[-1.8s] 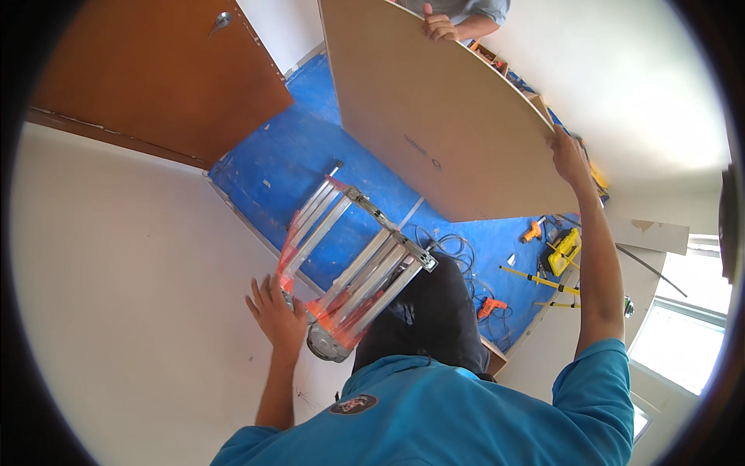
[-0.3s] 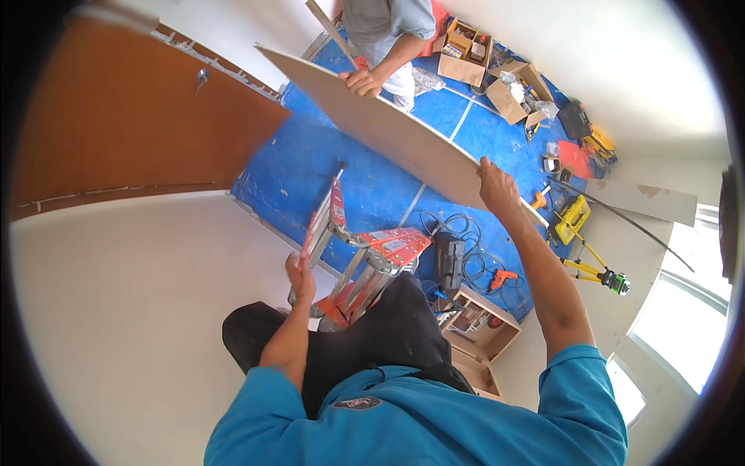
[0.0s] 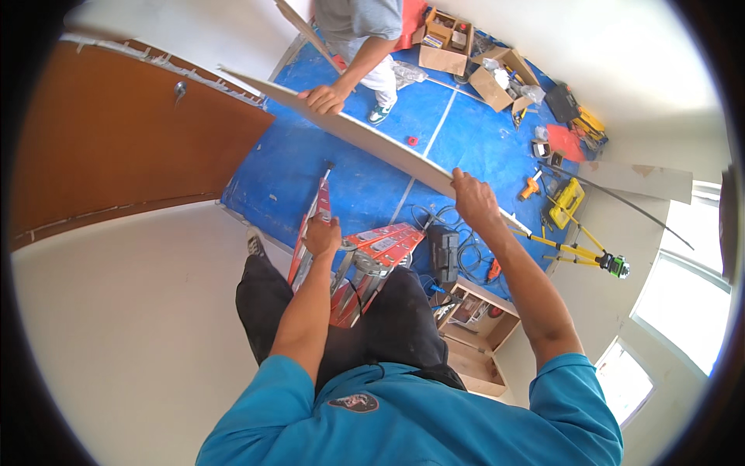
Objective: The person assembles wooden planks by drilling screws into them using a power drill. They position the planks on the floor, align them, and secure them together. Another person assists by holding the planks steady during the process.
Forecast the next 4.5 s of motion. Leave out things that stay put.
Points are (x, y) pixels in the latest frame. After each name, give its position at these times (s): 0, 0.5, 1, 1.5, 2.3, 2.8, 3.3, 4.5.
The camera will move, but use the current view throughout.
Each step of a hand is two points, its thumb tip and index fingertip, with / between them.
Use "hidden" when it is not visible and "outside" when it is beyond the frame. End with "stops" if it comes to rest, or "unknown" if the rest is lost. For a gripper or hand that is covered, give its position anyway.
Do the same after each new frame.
large drywall sheet: (378, 146) (377, 161) (383, 169) (390, 177) (438, 202) (435, 204) (403, 181) (279, 135)
left hand: (335, 216)/(319, 213) (324, 225)/(321, 209) (324, 228)/(319, 213) (325, 230)/(323, 217) (311, 218)/(307, 203) (307, 216)/(303, 200) (325, 209)/(311, 201) (298, 161)/(308, 156)
right hand: (457, 185)/(458, 181) (443, 221)/(441, 214) (431, 240)/(430, 229) (427, 236)/(427, 230) (407, 211)/(411, 213) (408, 209)/(411, 212) (420, 212)/(422, 204) (370, 168)/(384, 155)

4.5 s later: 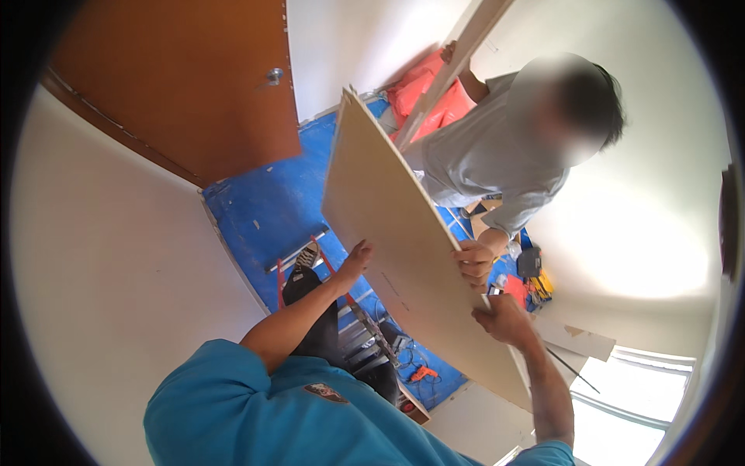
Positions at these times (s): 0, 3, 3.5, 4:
large drywall sheet: (402, 239) hidden (443, 255) outside

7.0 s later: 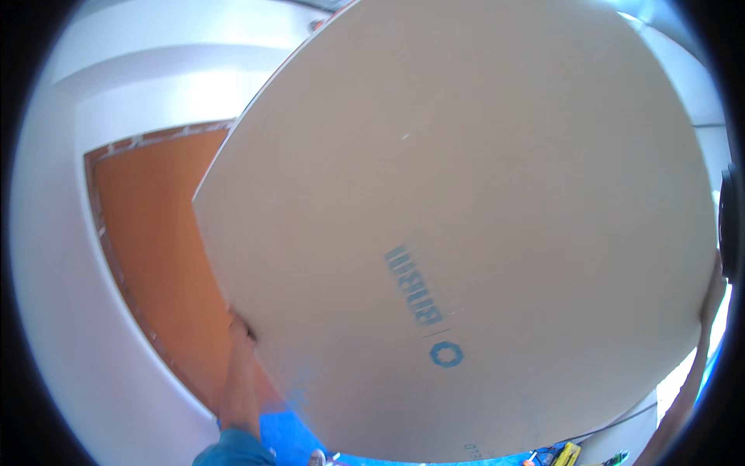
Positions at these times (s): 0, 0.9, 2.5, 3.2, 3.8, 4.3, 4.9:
large drywall sheet: (454, 221) (426, 229) (416, 262) (409, 235) (406, 231) (405, 228) (412, 227)
left hand: (234, 303)/(246, 296) (163, 239)/(160, 242) (129, 290)/(141, 299) (117, 354)/(146, 376) (134, 389)/(155, 390) (140, 394)/(145, 385) (147, 393)/(153, 384)
right hand: (718, 251)/(711, 258) (636, 336)/(621, 342) (603, 350)/(591, 361) (602, 341)/(587, 348) (600, 338)/(588, 343) stops

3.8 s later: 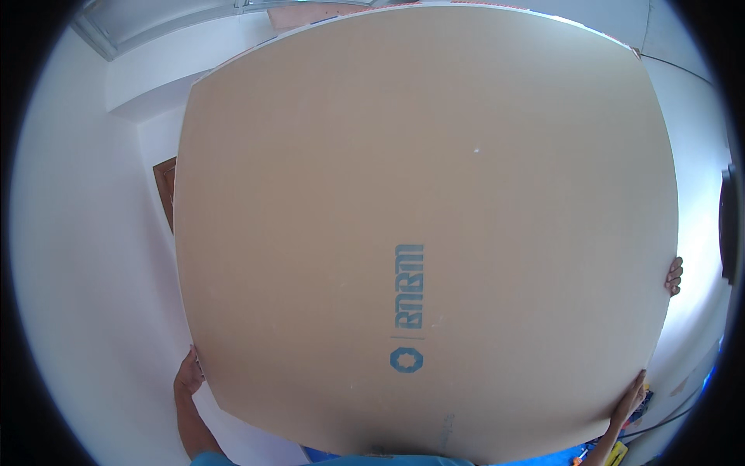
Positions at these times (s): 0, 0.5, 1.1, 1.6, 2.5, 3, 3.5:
large drywall sheet: (428, 231) (427, 228) (433, 227) (433, 231) (426, 251) (453, 262) (471, 259)
left hand: (188, 343)/(208, 348) (192, 348)/(200, 344) (197, 348)/(207, 344) (193, 345)/(202, 342) (182, 329)/(191, 331) (168, 292)/(177, 294) (172, 299)/(181, 300)

